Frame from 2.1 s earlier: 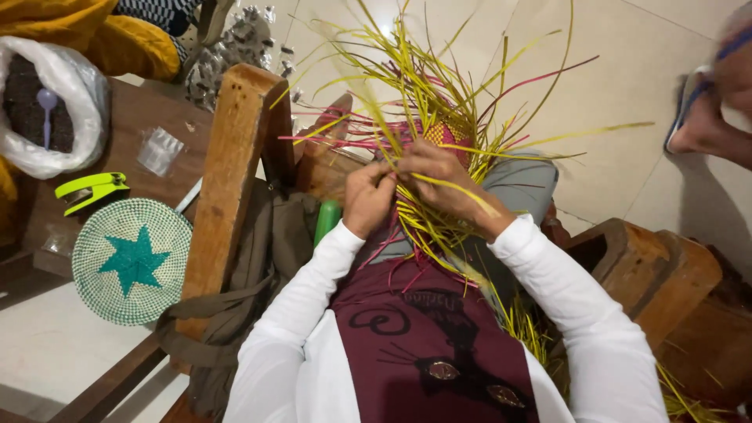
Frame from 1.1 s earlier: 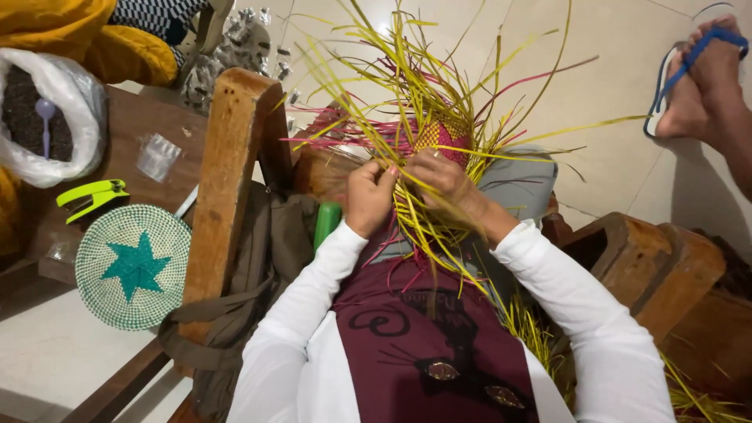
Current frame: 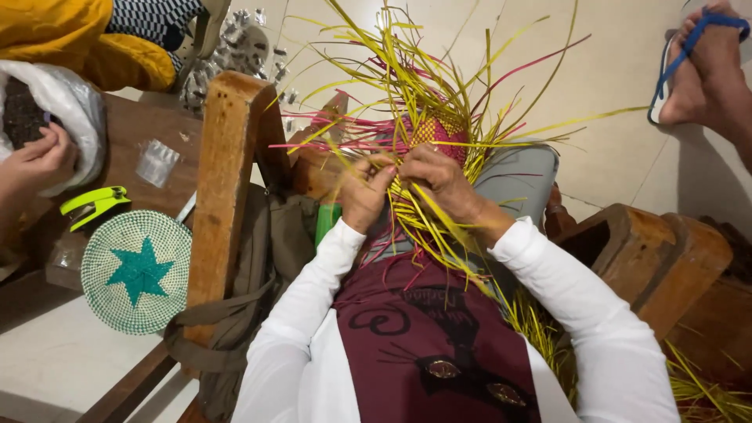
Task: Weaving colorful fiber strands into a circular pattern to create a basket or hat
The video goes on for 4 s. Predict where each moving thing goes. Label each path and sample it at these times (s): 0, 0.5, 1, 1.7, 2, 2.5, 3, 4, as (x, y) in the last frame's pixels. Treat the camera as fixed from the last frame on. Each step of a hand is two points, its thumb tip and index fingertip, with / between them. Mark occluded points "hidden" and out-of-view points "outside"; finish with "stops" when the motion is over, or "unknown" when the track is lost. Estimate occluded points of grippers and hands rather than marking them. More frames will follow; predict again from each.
left hand: (394, 168)/(394, 161) (398, 167)/(400, 164) (390, 163)/(398, 169) (399, 163)/(395, 169) (394, 151)/(387, 155) (387, 167)/(382, 161) (395, 169)/(398, 161) (395, 172)/(395, 161)
right hand: (400, 181)/(396, 180) (413, 169)/(406, 160) (413, 168)/(409, 154) (353, 228)/(353, 227) (374, 234)/(392, 233) (423, 155)/(422, 147) (419, 158)/(416, 143) (420, 143)/(415, 136)

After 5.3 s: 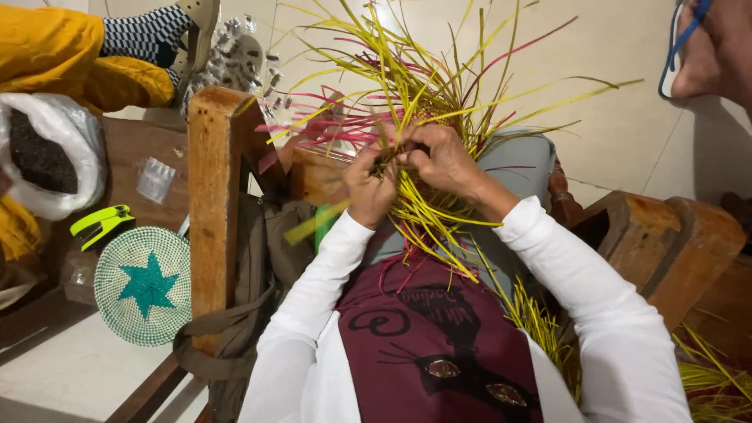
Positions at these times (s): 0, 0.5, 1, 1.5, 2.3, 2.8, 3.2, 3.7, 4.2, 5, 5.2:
left hand: (397, 153)/(394, 149) (388, 150)/(393, 152) (392, 164)/(388, 160) (381, 157)/(381, 162) (364, 168)/(367, 169) (373, 159)/(371, 165) (381, 158)/(385, 166) (381, 164)/(381, 176) (374, 157)/(377, 162) (374, 157)/(377, 160) (378, 159)/(379, 170)
right hand: (403, 155)/(399, 147) (391, 164)/(386, 162) (362, 236)/(361, 236) (383, 195)/(389, 190) (389, 181)/(386, 177) (390, 172)/(386, 168) (378, 156)/(374, 149) (387, 138)/(393, 137) (393, 168)/(395, 151) (394, 177)/(393, 161) (391, 165)/(387, 159)

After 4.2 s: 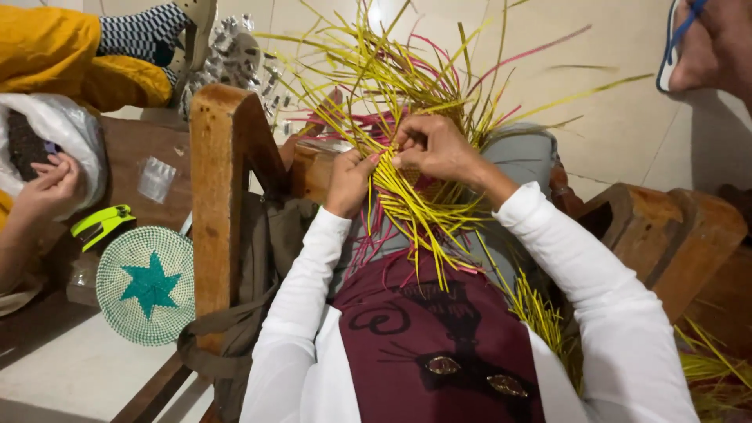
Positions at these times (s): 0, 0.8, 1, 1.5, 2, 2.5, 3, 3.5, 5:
left hand: (376, 152)/(379, 157) (376, 152)/(379, 155) (380, 153)/(381, 165) (380, 158)/(387, 165) (377, 157)/(380, 173) (381, 156)/(385, 167) (383, 153)/(388, 158) (392, 160)/(389, 174) (391, 153)/(395, 153)
right hand: (396, 162)/(397, 146) (396, 172)/(395, 155) (393, 160)/(390, 153) (387, 158)/(382, 148) (393, 176)/(383, 178) (397, 167)/(385, 169) (406, 169)/(376, 152) (390, 156)/(385, 155) (403, 149)/(401, 145)

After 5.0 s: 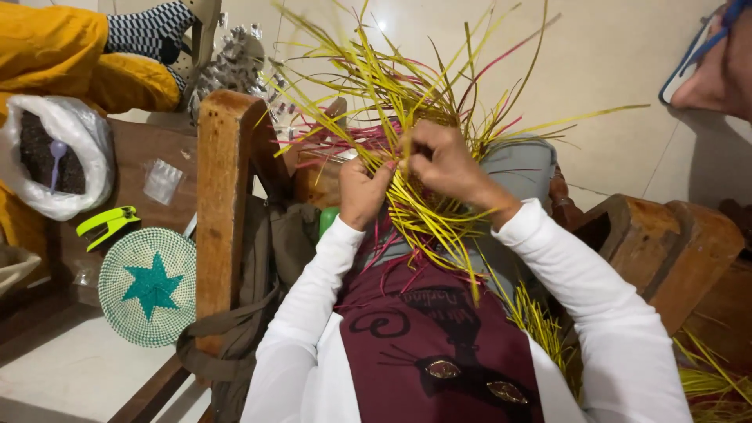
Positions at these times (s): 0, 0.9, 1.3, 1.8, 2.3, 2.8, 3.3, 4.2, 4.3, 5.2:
left hand: (392, 160)/(396, 160) (393, 167)/(397, 162) (391, 156)/(391, 159) (397, 162)/(400, 171) (373, 167)/(377, 176) (370, 173)/(372, 172) (371, 181)/(377, 179) (380, 183)/(391, 171) (379, 181)/(388, 173) (384, 172)/(391, 174)
right hand: (404, 156)/(402, 152) (392, 165)/(393, 164) (407, 174)/(406, 179) (401, 153)/(399, 147) (402, 169)/(398, 159) (401, 174)/(390, 160) (372, 183)/(366, 172) (386, 180)/(375, 173) (382, 182)/(377, 178) (386, 168)/(383, 172)

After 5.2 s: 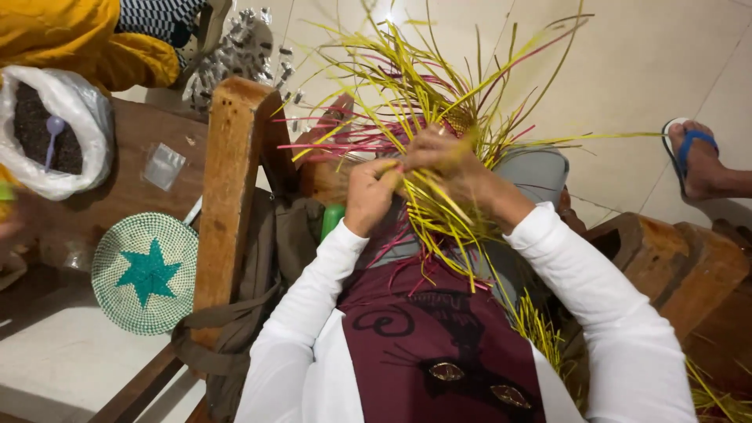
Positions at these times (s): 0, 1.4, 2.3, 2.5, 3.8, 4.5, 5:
left hand: (398, 171)/(406, 174) (411, 161)/(418, 166) (403, 165)/(408, 165) (401, 168)/(405, 166) (407, 167)/(404, 159) (410, 158)/(407, 155) (403, 162)/(410, 170)
right hand: (404, 168)/(401, 173) (417, 157)/(418, 162) (411, 206)/(412, 212) (403, 207)/(408, 197) (412, 169)/(408, 164) (420, 167)/(419, 153) (406, 159)/(400, 157)

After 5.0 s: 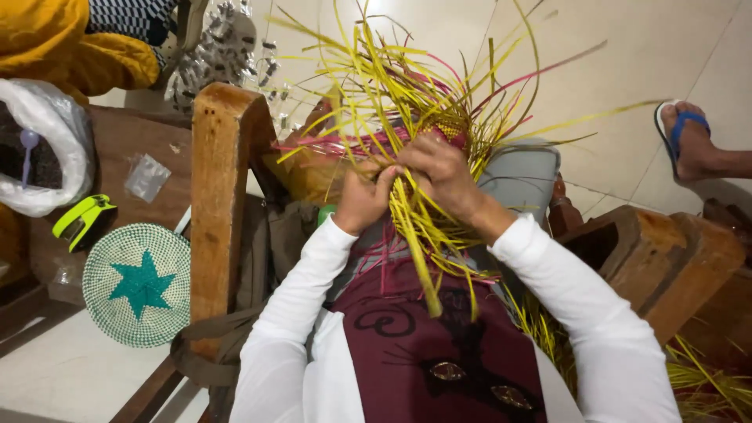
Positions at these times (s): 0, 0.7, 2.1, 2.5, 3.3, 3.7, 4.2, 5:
left hand: (395, 165)/(403, 173) (394, 165)/(398, 158) (396, 173)/(398, 175) (394, 146)/(382, 152) (373, 183)/(370, 183) (383, 185)/(382, 186) (375, 189)/(379, 185) (384, 173)/(388, 173)
right hand: (398, 164)/(392, 162) (396, 166)/(394, 161) (406, 177)/(400, 181) (399, 199)/(394, 200) (399, 193)/(399, 186) (385, 188)/(383, 171) (399, 209)/(381, 195) (394, 190)/(392, 185)

